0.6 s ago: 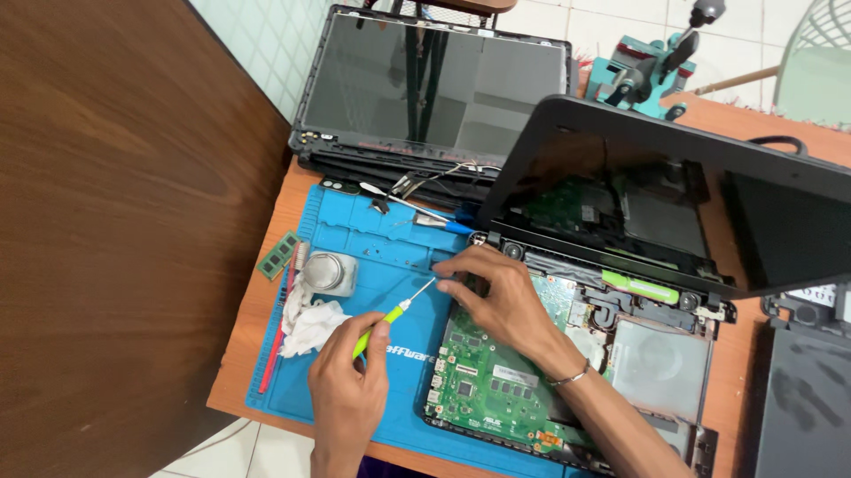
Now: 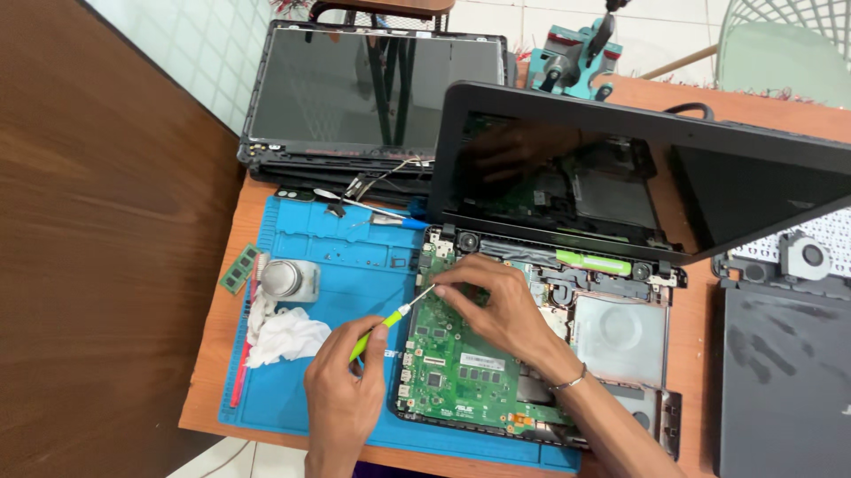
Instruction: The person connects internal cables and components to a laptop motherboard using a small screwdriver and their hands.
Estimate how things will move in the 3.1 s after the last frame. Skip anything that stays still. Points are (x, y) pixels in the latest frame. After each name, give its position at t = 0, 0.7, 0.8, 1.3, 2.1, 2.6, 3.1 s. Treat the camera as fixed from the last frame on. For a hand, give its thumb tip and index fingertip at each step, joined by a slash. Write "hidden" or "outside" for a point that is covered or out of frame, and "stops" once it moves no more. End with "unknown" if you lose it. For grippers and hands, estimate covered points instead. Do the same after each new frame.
small lime-green screwdriver: (392, 320) (433, 325) (435, 325) (461, 328) (506, 312) (532, 303) (542, 301)
left hand: (380, 329)/(378, 321) (421, 333)/(418, 324) (424, 333)/(420, 324) (448, 336)/(445, 325) (498, 321)/(492, 312) (528, 311)/(511, 312) (537, 307)/(520, 309)
right hand: (440, 294)/(436, 281) (484, 306)/(476, 292) (487, 307)/(481, 293) (509, 317)/(502, 303) (546, 321)/(548, 293) (557, 321)/(549, 296) (558, 321)/(547, 294)

